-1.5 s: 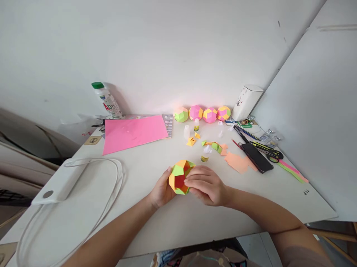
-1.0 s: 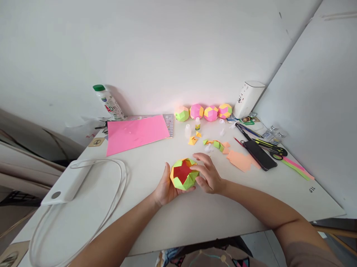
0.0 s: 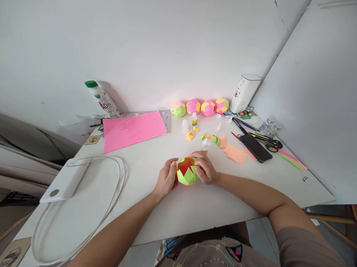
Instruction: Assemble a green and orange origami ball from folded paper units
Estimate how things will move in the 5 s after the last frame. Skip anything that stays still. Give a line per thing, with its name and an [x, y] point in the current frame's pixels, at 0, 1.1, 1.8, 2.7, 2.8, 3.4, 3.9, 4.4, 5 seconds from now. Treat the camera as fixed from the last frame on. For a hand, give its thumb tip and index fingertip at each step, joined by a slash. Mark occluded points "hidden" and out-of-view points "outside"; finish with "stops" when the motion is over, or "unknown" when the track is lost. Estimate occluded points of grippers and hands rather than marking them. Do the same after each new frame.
green and orange open origami ball: [188, 171] [187, 170] [185, 168] [184, 166] [184, 166] [189, 172] [192, 177] [192, 183] [191, 184]
clear glue bottle with yellow label: [205, 146] [205, 146] [205, 146] [205, 146] [205, 146] [205, 146] [206, 143] [210, 155] [203, 159]
left hand: [176, 160]/[179, 161] [174, 159]/[178, 160] [176, 169]/[174, 161] [182, 173]/[187, 173] [182, 172]/[185, 174] [182, 173]/[185, 178] [184, 173]/[186, 178] [186, 174]/[189, 180] [187, 175]/[191, 181]
right hand: [197, 168]/[196, 170] [195, 166]/[194, 167] [192, 166]/[194, 167] [191, 166]/[191, 168] [191, 166]/[190, 166] [211, 146]/[207, 134] [206, 151]/[202, 141] [210, 162]/[210, 150] [201, 162]/[206, 152]

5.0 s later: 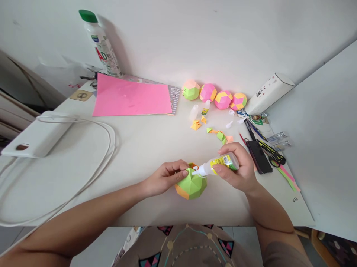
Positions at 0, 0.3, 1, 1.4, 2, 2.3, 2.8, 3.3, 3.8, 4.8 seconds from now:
clear glue bottle with yellow label: [218, 165] [220, 168] [219, 170] [219, 172] [215, 161] [214, 155] [208, 155] [211, 151] [218, 138] [196, 152]
left hand: [189, 172]/[190, 179] [190, 174]/[193, 180] [189, 174]/[191, 181] [189, 174]/[192, 180] [186, 168]/[190, 172] [184, 166]/[188, 166] [185, 166]/[189, 168] [184, 166]/[188, 168] [183, 165]/[187, 167] [185, 172]/[185, 179]
right hand: [212, 165]/[221, 156] [213, 168]/[220, 158] [212, 168]/[220, 162] [211, 171]/[219, 165] [216, 157]/[217, 154] [218, 146]/[215, 146] [213, 146]/[209, 146] [217, 144]/[212, 143] [224, 138]/[221, 134] [193, 155]/[191, 149]

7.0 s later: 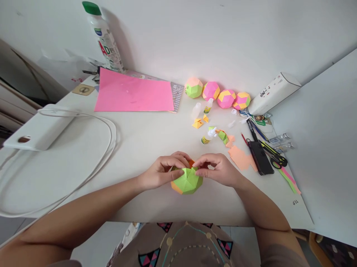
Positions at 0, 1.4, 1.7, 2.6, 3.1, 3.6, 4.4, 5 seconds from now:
green and orange open origami ball: [187, 179] [186, 181] [186, 181] [186, 183] [186, 186] [190, 176] stops
left hand: [184, 171]/[189, 175] [188, 177]/[186, 186] [189, 178]/[186, 187] [190, 183]/[186, 187] [184, 173]/[186, 185] [186, 192]/[192, 152] [189, 190]/[192, 152] [190, 189]/[192, 155]
right hand: [195, 173]/[193, 169] [192, 176]/[193, 176] [192, 177]/[192, 178] [191, 179]/[189, 180] [191, 179]/[189, 183] [195, 172]/[194, 174] [232, 143]/[229, 138] unknown

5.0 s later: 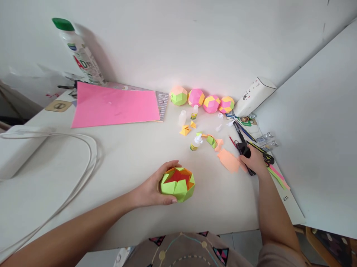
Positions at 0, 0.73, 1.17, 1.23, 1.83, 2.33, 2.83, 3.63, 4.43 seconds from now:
green and orange open origami ball: [177, 185] [178, 184] [178, 184] [178, 184] [178, 185] [178, 183] [176, 176] [176, 173] [177, 177]
black smartphone: [245, 158] [246, 156] [245, 153] [245, 153] [244, 149] [249, 157] stops
left hand: [177, 201]/[179, 163] [177, 202]/[180, 165] [177, 202]/[179, 164] [177, 202]/[179, 164] [177, 201]/[179, 164] [174, 202]/[177, 162] [170, 188]/[175, 156] [167, 171]/[170, 153] [173, 196]/[171, 153]

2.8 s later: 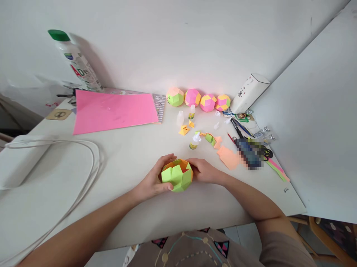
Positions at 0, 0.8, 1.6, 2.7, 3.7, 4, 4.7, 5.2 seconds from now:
left hand: [172, 186]/[175, 155] [168, 170]/[170, 153] [176, 194]/[172, 153] [181, 189]/[174, 155] [170, 173]/[175, 165] [171, 173]/[174, 178] [172, 174]/[176, 181] [174, 177]/[178, 184]
right hand: [193, 172]/[181, 168] [190, 158]/[179, 160] [190, 160]/[179, 160] [210, 158]/[213, 153] [184, 174]/[185, 179] [182, 175]/[182, 179] [178, 178]/[180, 182] [179, 182]/[182, 183]

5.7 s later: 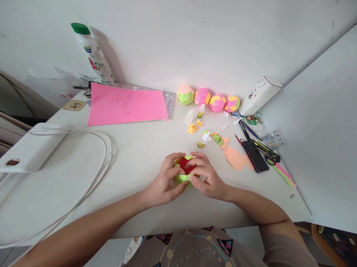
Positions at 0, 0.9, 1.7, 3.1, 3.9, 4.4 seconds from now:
clear glue bottle with yellow label: [204, 140] [219, 141] [208, 165] stops
left hand: [186, 181]/[186, 179] [184, 172]/[182, 175] [184, 179]/[188, 176] stops
right hand: [190, 177]/[190, 183] [218, 149]/[216, 135] [204, 166]/[210, 161] [201, 167]/[207, 161] stops

